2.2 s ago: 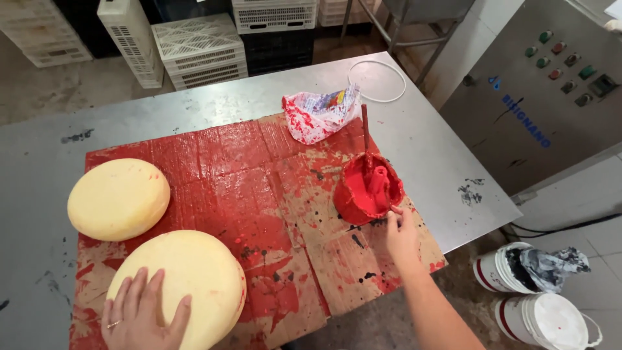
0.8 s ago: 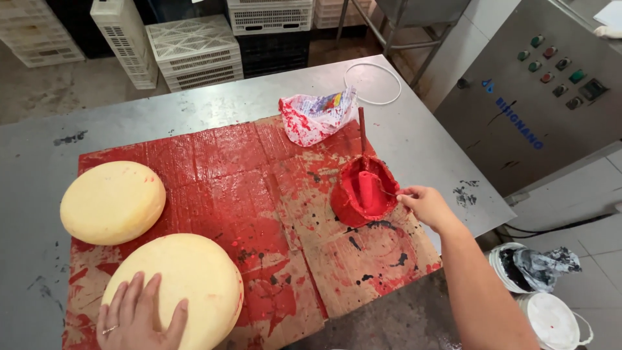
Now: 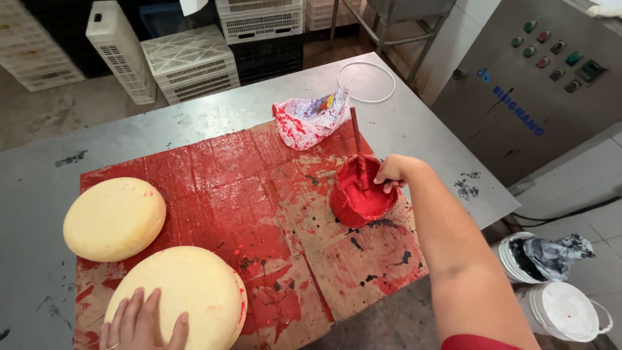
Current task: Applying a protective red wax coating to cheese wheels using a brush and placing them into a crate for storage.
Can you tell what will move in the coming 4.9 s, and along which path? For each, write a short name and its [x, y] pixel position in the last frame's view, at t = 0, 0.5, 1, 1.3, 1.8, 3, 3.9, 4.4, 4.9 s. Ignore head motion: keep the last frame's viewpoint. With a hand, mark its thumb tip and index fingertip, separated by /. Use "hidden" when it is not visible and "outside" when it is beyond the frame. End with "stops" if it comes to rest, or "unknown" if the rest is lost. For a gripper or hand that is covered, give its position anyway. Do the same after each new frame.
small red paint roller: [365, 185] [359, 182] [369, 177] [370, 176] [373, 182] [387, 174] [372, 175] [238, 237] [157, 281]
left hand: [182, 313]/[155, 292] [184, 314]/[157, 290] [182, 314]/[155, 292] [184, 315]/[157, 291] [185, 312]/[158, 291] [235, 322]/[194, 302] [236, 326]/[198, 309] outside outside
right hand: [378, 180]/[384, 184] [396, 184]/[393, 189] [406, 200]/[402, 197] [402, 199]/[399, 197] [398, 205]/[397, 200] [408, 205]/[405, 202] [389, 210]/[391, 215] [288, 260]/[281, 254] [208, 293]/[200, 279]

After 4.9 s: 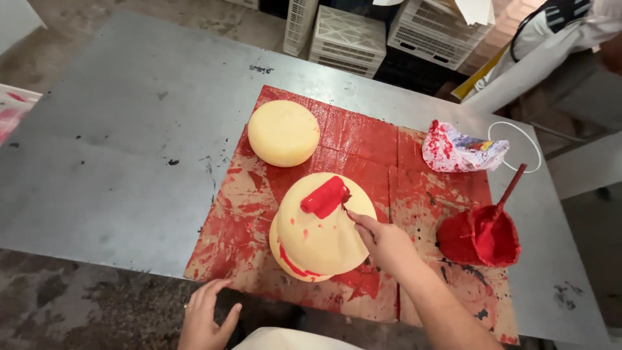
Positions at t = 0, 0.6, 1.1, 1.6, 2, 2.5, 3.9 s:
small red paint roller: [325, 195] [344, 204] [363, 231] [374, 223] [367, 189] [363, 197] [359, 175]
large cheese wheel: [326, 224] [326, 224] [326, 224] [326, 224] [326, 224] [328, 222] [310, 221]
left hand: [238, 303]/[230, 282] [228, 296]/[223, 273] [247, 287]/[246, 263] [258, 276]/[253, 253] [270, 260]/[256, 221] [306, 254]/[288, 195] [274, 262]/[262, 196]
right hand: [361, 229]/[351, 215] [373, 238]/[372, 227] [396, 268]/[391, 252] [403, 261]/[395, 247] [400, 224]/[387, 219] [389, 232]/[376, 226] [385, 204]/[371, 200]

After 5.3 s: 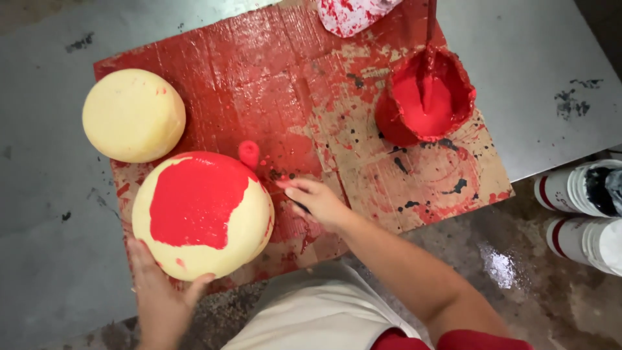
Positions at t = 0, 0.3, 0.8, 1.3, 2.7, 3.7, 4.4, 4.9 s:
small red paint roller: [250, 155] [279, 200] [274, 213] [263, 191] [263, 193] [255, 230] [248, 204] [252, 177]
left hand: [209, 277]/[134, 241] [220, 274]/[143, 254] [220, 275]/[144, 253] [220, 276]/[141, 255] [217, 281]/[149, 247] stops
right hand: [290, 191]/[280, 186] [314, 229]/[306, 226] [316, 239]/[308, 233] [310, 224]/[299, 208] [304, 231]/[300, 214] [303, 290]/[288, 253] [294, 246]/[298, 242] [288, 218]/[286, 236]

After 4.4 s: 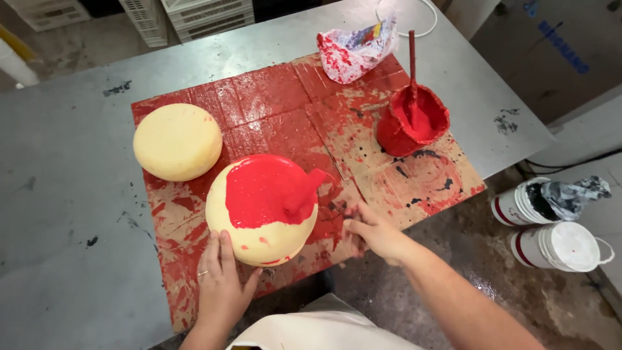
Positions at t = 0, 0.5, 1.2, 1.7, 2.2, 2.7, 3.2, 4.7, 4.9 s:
small red paint roller: [305, 192] [304, 172] [336, 202] [314, 174] [313, 212] [311, 197] [308, 168] [322, 198] [318, 190]
left hand: [260, 269]/[223, 235] [262, 267]/[224, 234] [247, 269]/[215, 213] [265, 267]/[221, 223] [283, 264]/[230, 235] [279, 267]/[230, 237] [288, 260]/[235, 238] [295, 252]/[240, 237] [295, 251]/[239, 236]
right hand: [347, 221]/[349, 218] [335, 203]/[335, 219] [361, 232]/[356, 242] [338, 201]/[328, 200] [342, 232]/[331, 232] [344, 217]/[331, 217] [343, 193]/[329, 187] [367, 215]/[354, 205] [363, 207]/[347, 191]

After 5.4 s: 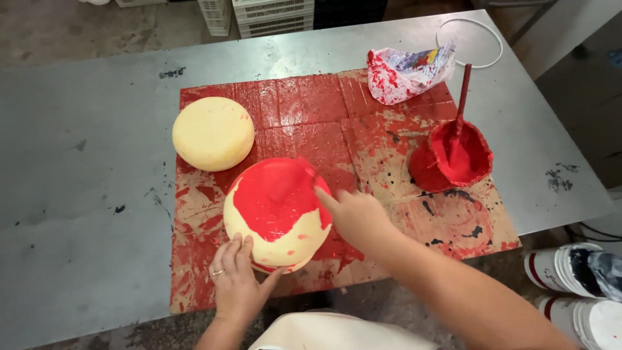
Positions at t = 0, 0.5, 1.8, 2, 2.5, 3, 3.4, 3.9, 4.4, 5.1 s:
small red paint roller: [290, 180] [299, 204] [286, 168] [322, 204] [337, 198] [330, 212] [320, 242] [329, 217] [325, 207] [353, 186]
left hand: [283, 269]/[246, 238] [274, 266]/[246, 238] [263, 265]/[243, 238] [264, 266]/[243, 239] [249, 268]/[230, 237] [241, 227]/[230, 219] [259, 215]/[254, 203] [261, 243]/[253, 238] [269, 236]/[261, 231] [269, 259]/[259, 249]
right hand: [346, 219]/[317, 187] [348, 235]/[321, 205] [330, 196]/[316, 176] [360, 235]/[351, 219] [357, 238]/[349, 229] [343, 253]/[335, 248] [347, 277]/[336, 268] [358, 248]/[349, 236] [354, 243]/[345, 228] [372, 226]/[369, 234]

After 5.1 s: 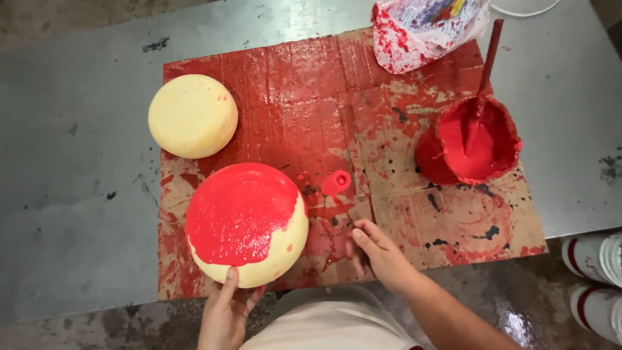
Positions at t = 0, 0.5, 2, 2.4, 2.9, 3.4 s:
small red paint roller: [336, 183] [324, 189] [226, 176] [296, 194] [205, 170] [308, 190]
right hand: [355, 230]/[351, 238] [354, 235]/[346, 216] [294, 195]/[265, 176] [385, 204]/[334, 187] [267, 184]/[240, 162] [376, 202]/[348, 185]

